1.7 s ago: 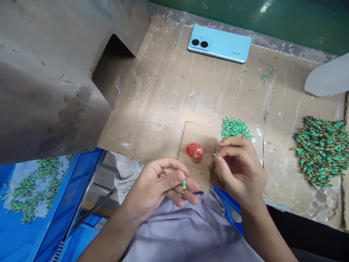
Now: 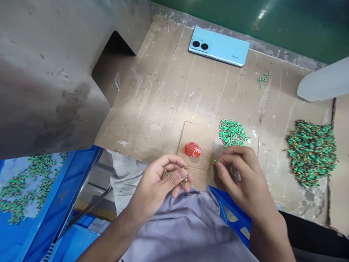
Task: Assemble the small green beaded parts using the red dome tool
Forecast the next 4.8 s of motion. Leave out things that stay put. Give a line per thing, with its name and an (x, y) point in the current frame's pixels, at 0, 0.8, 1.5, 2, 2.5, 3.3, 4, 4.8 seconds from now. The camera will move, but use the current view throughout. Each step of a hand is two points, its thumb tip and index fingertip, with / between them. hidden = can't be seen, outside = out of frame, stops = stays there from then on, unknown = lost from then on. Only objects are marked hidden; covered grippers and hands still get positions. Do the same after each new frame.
tiny green bead part: (215, 161) (211, 163) (204, 193) (205, 196) (204, 200) (199, 204) (198, 214) (201, 222)
green and gold beaded part: (185, 180) (195, 180) (202, 195) (202, 197) (202, 200) (194, 203) (193, 212) (198, 220)
left hand: (189, 167)/(185, 170) (195, 175)/(194, 177) (209, 198)/(203, 191) (212, 200)/(206, 198) (210, 203)/(204, 201) (197, 209)/(188, 201) (204, 226)/(187, 212) (213, 232)/(195, 222)
right hand: (220, 162)/(218, 164) (214, 164)/(214, 165) (208, 193)/(205, 199) (208, 195)/(205, 200) (207, 198)/(202, 202) (197, 210)/(193, 208) (202, 216)/(197, 222) (204, 222)/(202, 241)

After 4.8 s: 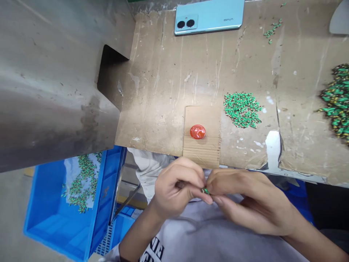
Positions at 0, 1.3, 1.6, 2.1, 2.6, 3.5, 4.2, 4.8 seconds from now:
tiny green bead part: hidden hidden hidden (251, 127) (243, 134) (225, 153) (216, 142) (206, 133)
green and gold beaded part: hidden hidden hidden (182, 176) (190, 168) (210, 171) (195, 163) (190, 163)
green and gold beaded part: hidden hidden hidden hidden hidden (191, 168) (185, 165) (179, 167)
left hand: (219, 199)/(202, 192) (182, 152)/(179, 149) (186, 155)/(187, 153) (181, 159)/(191, 168) (191, 162)/(195, 166) (211, 168)/(211, 169) (205, 164)/(202, 162) (202, 163)/(191, 165)
right hand: (213, 193)/(209, 207) outside (255, 129)/(254, 128) (249, 129)/(251, 130) (262, 123)/(265, 124) (225, 155)/(225, 152) (215, 143)/(219, 147) (212, 134)/(209, 139)

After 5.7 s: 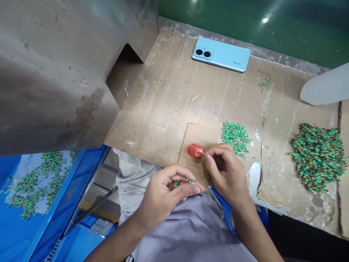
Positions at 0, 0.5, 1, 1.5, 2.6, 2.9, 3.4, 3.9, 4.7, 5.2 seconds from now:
small cardboard piece: (197, 153) (197, 153) (200, 154) (205, 155) (196, 147) stops
red dome tool: (195, 150) (195, 150) (198, 152) (204, 151) (193, 142) stops
tiny green bead part: (204, 154) (214, 162) (211, 184) (214, 181) (205, 176) (222, 184) (206, 194) (204, 194) (199, 205) (200, 205)
green and gold beaded part: (190, 181) (194, 182) hidden hidden hidden (202, 179) (203, 193) (202, 195) (195, 205) (195, 206)
left hand: (201, 183)/(195, 182) (198, 184)/(197, 185) (196, 184)/(201, 185) (197, 176)/(203, 176) (193, 170)/(197, 169) (203, 180)/(203, 180) (215, 201)/(207, 194) (212, 202)/(206, 198) (207, 222)/(190, 207) (206, 224)/(189, 208)
right hand: (207, 154)/(207, 160) (218, 163)/(219, 168) (211, 183)/(214, 188) (217, 180)/(219, 185) (209, 174)/(209, 177) (223, 183)/(224, 187) (207, 192)/(208, 198) (204, 192)/(205, 199) (197, 208)/(197, 210) (198, 210)/(196, 212)

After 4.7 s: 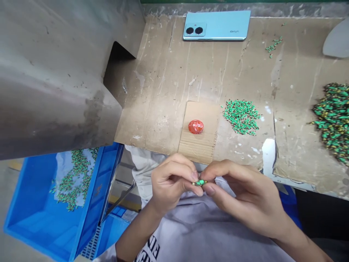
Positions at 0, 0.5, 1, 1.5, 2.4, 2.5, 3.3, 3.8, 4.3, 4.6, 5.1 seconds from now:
tiny green bead part: (203, 182) (204, 182) (204, 187) (205, 191) (188, 190) (181, 190) (189, 197) (199, 195) (195, 188) (199, 187) (201, 175)
green and gold beaded part: (199, 183) (199, 183) (199, 187) (201, 190) (184, 188) (177, 187) (185, 196) (196, 195) (191, 188) (195, 186) (196, 174)
left hand: (210, 195)/(195, 185) (210, 197)/(194, 186) (210, 198)/(195, 192) (203, 193)/(197, 193) (188, 189)/(182, 187) (180, 189)/(177, 188) (195, 210)/(182, 201) (194, 197)/(195, 195) (191, 191)/(193, 189) (192, 189)/(196, 189) (188, 178)/(190, 172)
right hand: (202, 185)/(201, 187) (204, 188)/(199, 188) (203, 190)/(200, 193) (204, 193)/(200, 199) (227, 114)/(218, 107) (225, 117)/(217, 109) (193, 200)/(184, 201) (206, 196)/(198, 212) (203, 190)/(195, 202) (205, 190)/(197, 202) (213, 174)/(208, 181)

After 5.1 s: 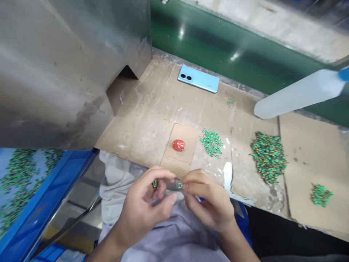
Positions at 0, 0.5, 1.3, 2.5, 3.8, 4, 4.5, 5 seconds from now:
tiny green bead part: hidden hidden (223, 158) (188, 183) (186, 147) (187, 147) (193, 173) (191, 176)
green and gold beaded part: (155, 184) (165, 181) (163, 184) (176, 184) (165, 167) (165, 168) hidden hidden
left hand: (170, 189)/(174, 182) (174, 184)/(170, 175) (174, 192)/(167, 180) (185, 182)/(187, 188) (172, 168)/(173, 165) (173, 169)/(173, 165) (182, 180)/(183, 179) (183, 180)/(184, 181)
right hand: (191, 186)/(188, 190) (238, 158)/(236, 155) (224, 159)/(226, 163) (189, 184)/(186, 186) (188, 148)/(188, 150) (189, 148)/(188, 150) (196, 172)/(195, 175) (194, 176)/(193, 181)

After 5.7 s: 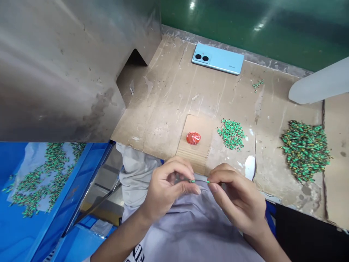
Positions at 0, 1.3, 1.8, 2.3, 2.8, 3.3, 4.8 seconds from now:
tiny green bead part: (208, 182) (198, 194) (201, 196) (201, 197) (198, 192) (197, 193) (198, 189)
green and gold beaded part: (191, 181) (196, 194) (198, 195) (199, 196) (196, 192) (193, 192) (195, 189)
left hand: (209, 193)/(194, 185) (211, 202)/(199, 197) (216, 208)/(200, 199) (216, 214)/(200, 201) (210, 207)/(195, 198) (211, 211)/(194, 195) (190, 191)/(198, 190)
right hand: (210, 183)/(210, 187) (202, 191)/(201, 202) (202, 194)/(203, 203) (201, 195)/(204, 202) (202, 198)/(196, 198) (201, 195)/(195, 198) (203, 194)/(198, 199)

